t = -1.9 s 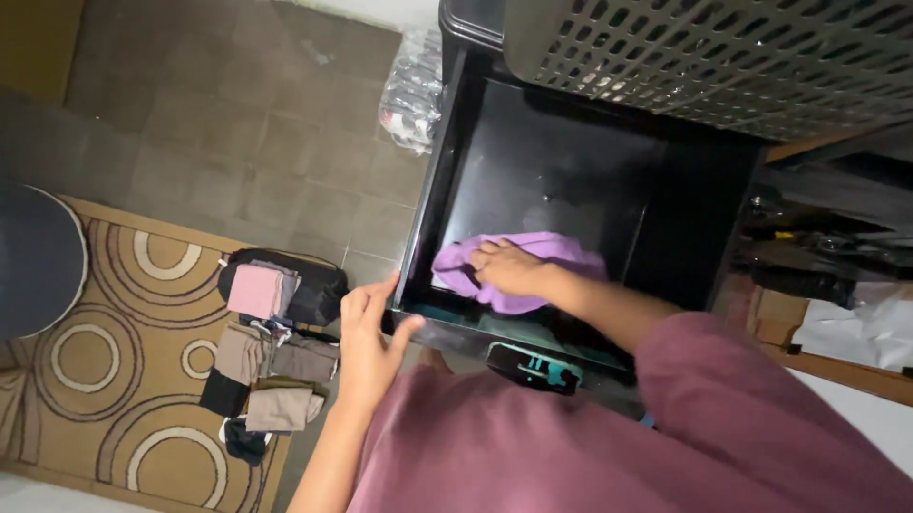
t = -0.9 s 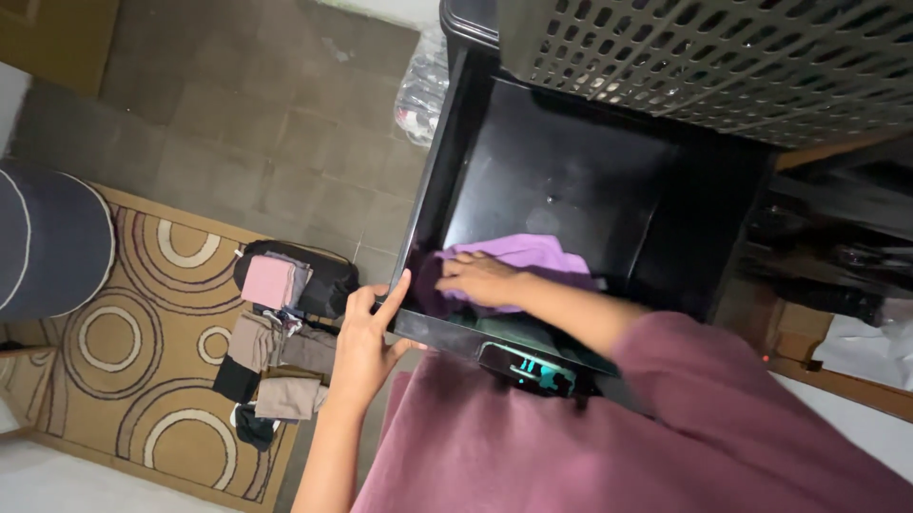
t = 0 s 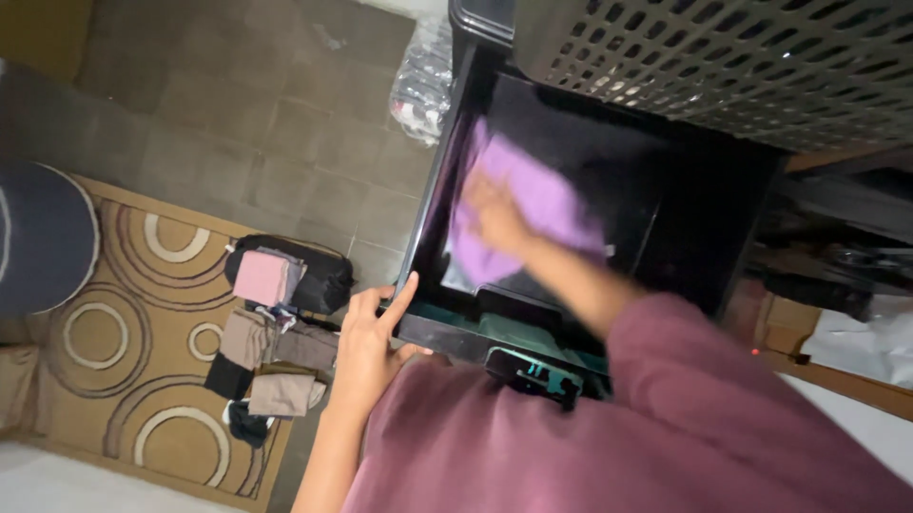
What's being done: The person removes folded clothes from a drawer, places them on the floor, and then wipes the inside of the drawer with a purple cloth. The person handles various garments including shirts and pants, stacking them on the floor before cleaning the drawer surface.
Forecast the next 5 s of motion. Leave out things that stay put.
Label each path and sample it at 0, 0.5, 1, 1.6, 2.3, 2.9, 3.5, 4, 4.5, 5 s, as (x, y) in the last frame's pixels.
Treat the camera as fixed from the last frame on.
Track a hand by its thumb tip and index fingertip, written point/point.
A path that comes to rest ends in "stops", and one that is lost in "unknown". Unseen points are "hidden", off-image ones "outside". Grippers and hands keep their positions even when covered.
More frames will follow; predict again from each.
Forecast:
purple cleaning cloth: (516, 208) (609, 214) (507, 171) (469, 279) (249, 178) (546, 254) (583, 260) (572, 262) (596, 248) (654, 165)
left hand: (427, 353)/(415, 273) (423, 352)/(410, 273) (422, 352)/(410, 272) (420, 354)/(391, 269) (298, 253)/(187, 190) (486, 231)/(485, 227) (538, 215)/(558, 191) (511, 187)/(477, 164) (572, 247)/(558, 240) (492, 249)/(486, 210)
right hand: (467, 223)/(463, 193) (600, 202)/(623, 171) (478, 158)/(478, 132) (446, 269)/(439, 271) (282, 129)/(275, 107) (679, 279)/(704, 223) (648, 295)/(624, 272) (729, 252)/(730, 212) (662, 283)/(657, 261) (672, 166)/(684, 135)

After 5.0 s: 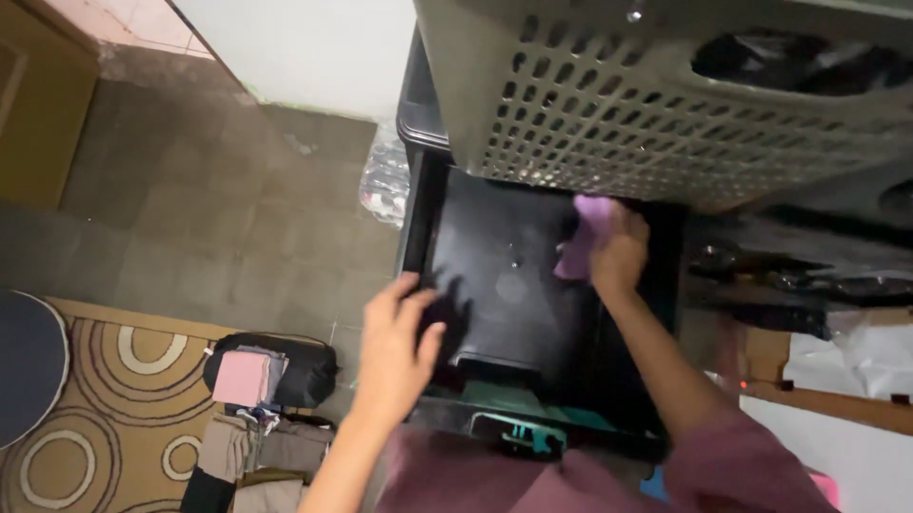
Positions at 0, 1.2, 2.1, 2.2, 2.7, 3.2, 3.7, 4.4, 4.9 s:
purple cleaning cloth: (589, 235) (461, 255) (462, 319) (462, 280) (461, 303) (455, 321) (459, 322) (414, 348) (403, 324)
left hand: (437, 328)/(428, 294) (379, 330)/(369, 288) (379, 328)/(368, 286) (381, 329)/(369, 287) (385, 331)/(374, 289) (384, 329)/(375, 290) (386, 331)/(376, 291) (386, 328)/(382, 288) (383, 321)/(377, 279)
right hand: (604, 234)/(608, 208) (458, 276)/(438, 270) (458, 342)/(433, 345) (459, 300)/(436, 302) (465, 324)/(436, 316) (443, 339)/(427, 331) (456, 348)/(435, 350) (408, 296)/(411, 280) (409, 257)/(388, 269)

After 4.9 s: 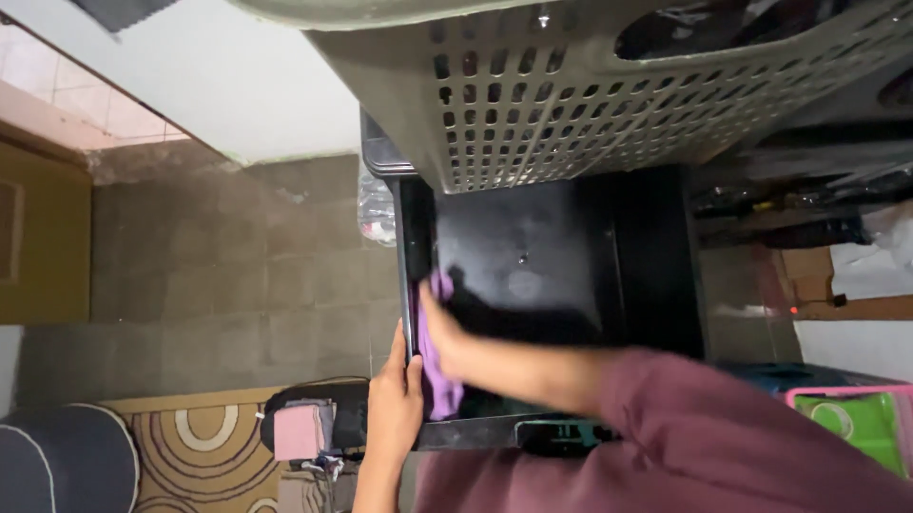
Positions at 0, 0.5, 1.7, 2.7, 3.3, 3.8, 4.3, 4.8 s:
purple cleaning cloth: (438, 349) (440, 350) (431, 253) (447, 378) (444, 382) (457, 385) (455, 381) (454, 366)
left hand: (417, 357)/(401, 317) (412, 356)/(396, 315) (414, 358)/(397, 316) (414, 355)/(399, 315) (409, 368)/(404, 332) (420, 369)/(413, 334) (416, 363)/(410, 329) (417, 361)/(407, 326)
right hand: (425, 283)/(409, 299) (421, 292)/(405, 311) (419, 219)/(418, 214) (421, 332)/(406, 350) (421, 325)/(405, 343) (430, 343)/(415, 359) (430, 338)/(413, 356) (432, 346)/(428, 349)

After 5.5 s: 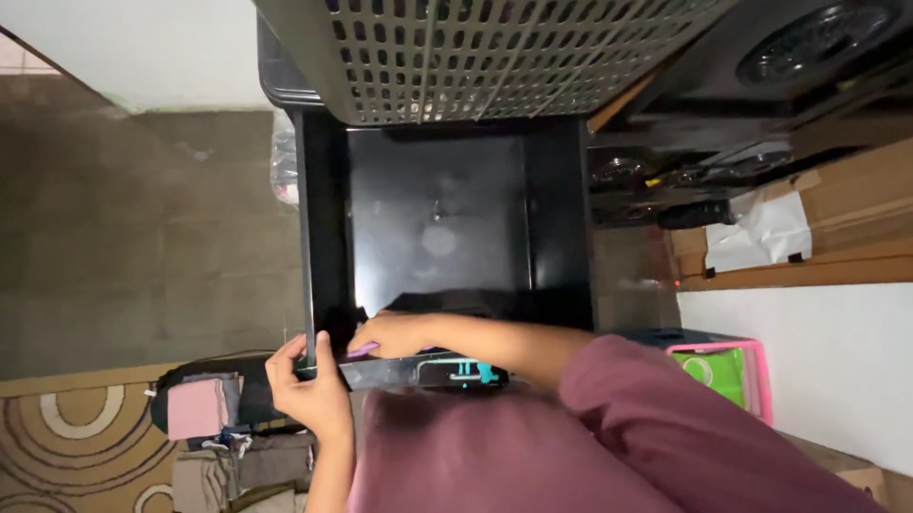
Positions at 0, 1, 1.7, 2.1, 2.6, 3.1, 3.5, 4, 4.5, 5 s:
purple cleaning cloth: (374, 346) (418, 353) (393, 340) (380, 354) (368, 353) (387, 354) (372, 360) (109, 243) (400, 311) (396, 317)
left hand: (323, 336)/(305, 337) (302, 349)/(313, 351) (349, 368)/(332, 369) (369, 373)/(374, 372) (374, 373)/(373, 375) (373, 370)/(373, 368) (356, 366)/(375, 361) (346, 374)/(393, 366) (380, 373)/(405, 376) (377, 374)/(401, 370)
right hand: (372, 360)/(356, 358) (391, 378)/(382, 373) (376, 351)/(363, 341) (378, 368)/(367, 364) (381, 358)/(365, 353) (391, 362)/(376, 362) (371, 365)/(359, 367) (196, 282)/(149, 261) (397, 324)/(380, 317) (366, 338)/(360, 338)

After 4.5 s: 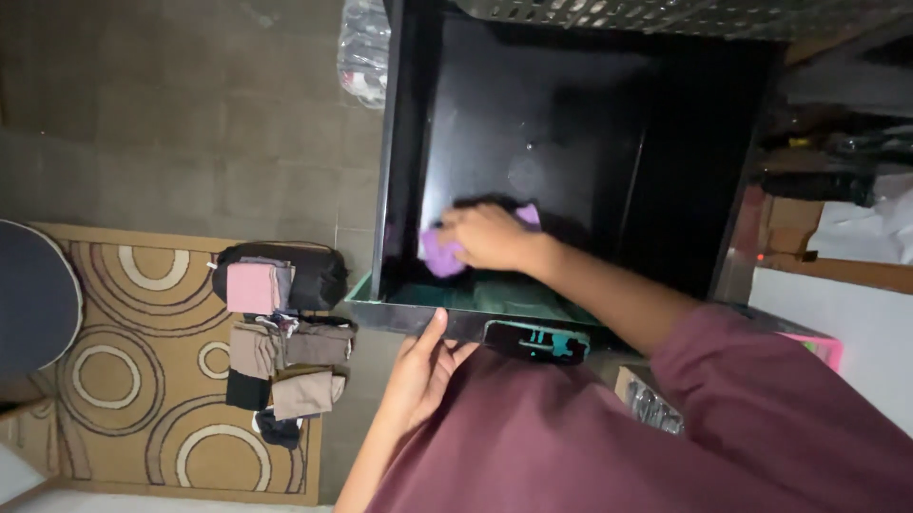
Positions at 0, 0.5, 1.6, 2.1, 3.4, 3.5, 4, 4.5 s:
purple cleaning cloth: (464, 242) (455, 244) (103, 74) (494, 107) (450, 203) (448, 217) (504, 239) (519, 259)
left hand: (438, 311)/(463, 317) (435, 312)/(459, 310) (423, 328)/(429, 327) (393, 327)/(400, 328) (421, 318)/(451, 328) (418, 319)/(445, 329) (426, 314)/(445, 329) (437, 323)/(451, 324)
right hand: (458, 256)/(440, 245) (421, 262)/(413, 260) (257, 129)/(218, 70) (510, 109)/(506, 78) (441, 208)/(422, 204) (426, 236)/(413, 244) (499, 247)/(473, 244) (512, 254)/(490, 248)

